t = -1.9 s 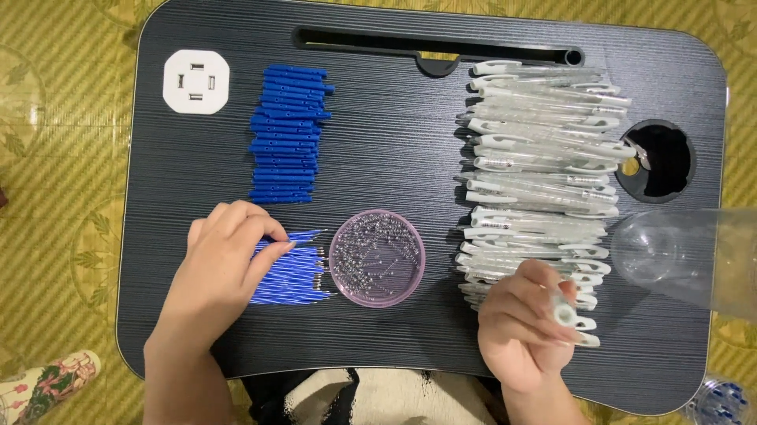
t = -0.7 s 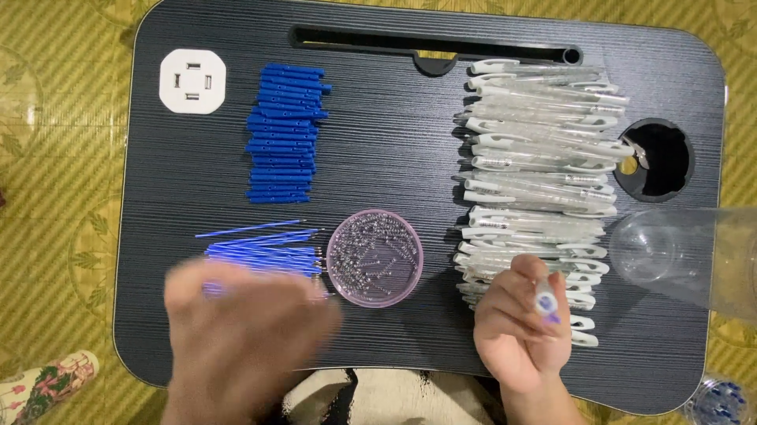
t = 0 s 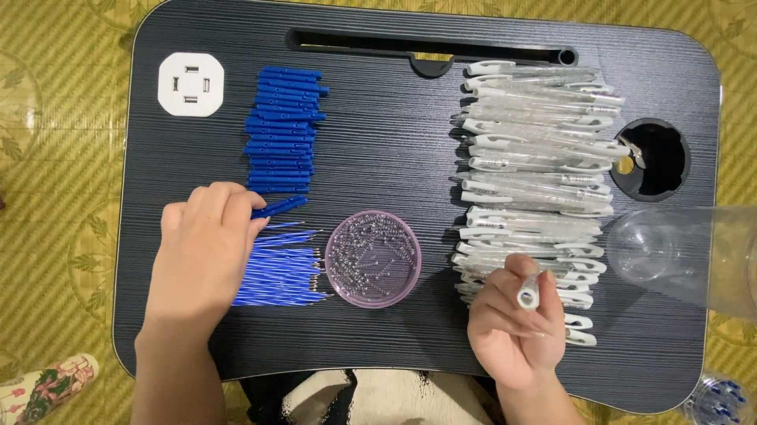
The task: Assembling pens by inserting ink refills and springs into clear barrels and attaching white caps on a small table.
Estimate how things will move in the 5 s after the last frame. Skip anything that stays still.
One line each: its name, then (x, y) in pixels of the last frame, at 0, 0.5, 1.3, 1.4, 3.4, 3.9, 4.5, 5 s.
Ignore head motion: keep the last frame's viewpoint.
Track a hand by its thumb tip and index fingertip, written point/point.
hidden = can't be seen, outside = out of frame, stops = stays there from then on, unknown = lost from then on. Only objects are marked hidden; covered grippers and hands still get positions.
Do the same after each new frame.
clear pen barrel with white clip: (531, 287) (494, 276) (467, 334) (445, 350) (713, 245) stops
clear pen barrel with white clip: (536, 323) (536, 323) (536, 323) (536, 323) (536, 323) (524, 339) (527, 293) (489, 299)
blue plastic pen plunger: (251, 214) (350, 254) (366, 315) (366, 319) hidden hidden hidden hidden
left hand: (263, 224)/(258, 203) (307, 262)/(320, 248) (348, 318)/(347, 307) (365, 316)/(361, 317) (362, 313)/(378, 289) (329, 262)/(337, 250) (404, 285)/(402, 280) (415, 325)/(405, 309)
right hand: (544, 273)/(534, 270) (512, 276)/(489, 268) (466, 350)/(464, 337) (444, 367)/(444, 365) (634, 363)/(649, 343) (531, 356)/(527, 334) (542, 293)/(547, 282) (516, 297)/(513, 291)

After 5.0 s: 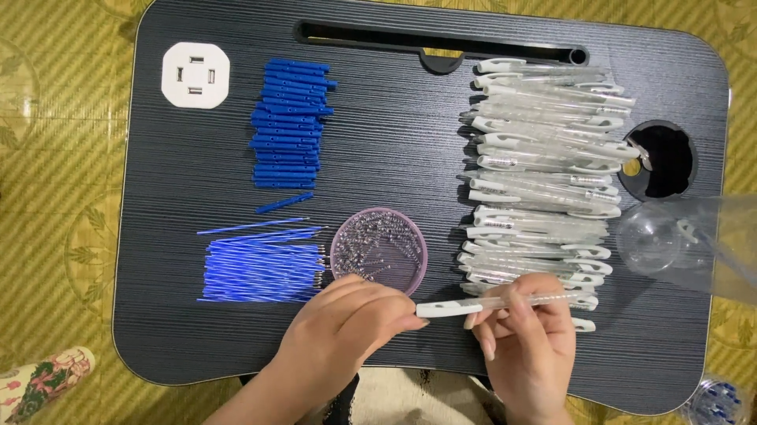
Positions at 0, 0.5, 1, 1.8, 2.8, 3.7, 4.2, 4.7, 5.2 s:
clear pen barrel with white clip: (497, 303) (518, 311) (537, 309) (480, 306) (502, 292) (447, 353) (443, 362) (463, 376) (458, 359)
thin blue ink refill: (253, 226) (253, 226) (259, 226) (437, 308) hidden hidden hidden hidden hidden
blue plastic pen plunger: (285, 203) (285, 203) (285, 203) (285, 203) (310, 228) (373, 321) hidden hidden hidden
left hand: (419, 328)/(409, 311) (375, 334)/(356, 286) (274, 235)/(274, 220) (373, 331)/(381, 305) (296, 239)/(298, 230) (364, 323)/(361, 315) (376, 334)/(374, 326) (408, 388)/(387, 376) (393, 370)/(382, 359)
right hand: (519, 301)/(517, 294) (522, 284)/(515, 283) (537, 280)/(530, 279) (500, 305)/(497, 299) (532, 286)/(522, 284) (462, 378)/(473, 357) (460, 380)/(470, 356) (477, 396)/(474, 381) (512, 341)/(514, 375)

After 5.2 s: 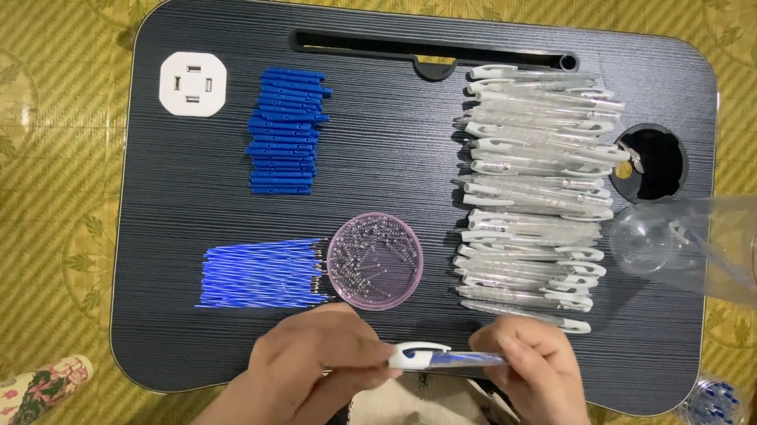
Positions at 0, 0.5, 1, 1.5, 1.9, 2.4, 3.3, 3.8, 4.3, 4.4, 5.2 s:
clear pen barrel with white clip: (452, 358) (437, 347) (559, 302) (705, 250) stops
clear pen barrel with white clip: (525, 315) (525, 315) (525, 315) (525, 315) (524, 311) (526, 340) (512, 291) (511, 291) (501, 295) (490, 300) (515, 388)
small metal spring: hidden hidden hidden hidden hidden (367, 256) (384, 264) (410, 294) (412, 308) (410, 313) hidden
left hand: (388, 371)/(377, 359) (365, 329)/(357, 319) (353, 337)/(361, 318) (353, 327)/(363, 323) (364, 283)/(366, 273) (367, 260)/(365, 250) (371, 282)/(373, 268) (391, 309)/(395, 303) (391, 317)/(398, 313) (400, 323)/(404, 315) (304, 294)/(299, 279)
right hand: (506, 341)/(509, 374) (478, 368)/(498, 347) unknown

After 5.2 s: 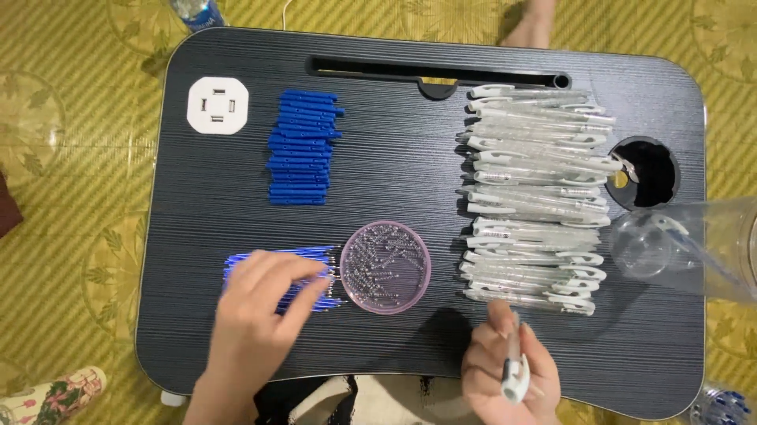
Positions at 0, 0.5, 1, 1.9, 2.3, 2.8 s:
clear pen barrel with white clip: (515, 358) (540, 362) (518, 348) (485, 336) (470, 370) (518, 382)
thin blue ink refill: hidden (292, 259) (291, 244) (319, 273) (378, 333) (508, 347)
left hand: (323, 287)/(319, 274) (305, 293)/(303, 284) (315, 296)/(310, 280) (282, 298)/(299, 268) (329, 352)/(339, 336) outside
right hand: (523, 330)/(512, 329) (549, 335)/(543, 329) (548, 329)/(542, 323) (526, 316)/(512, 309) (505, 329)/(491, 328) (548, 333)/(539, 329)

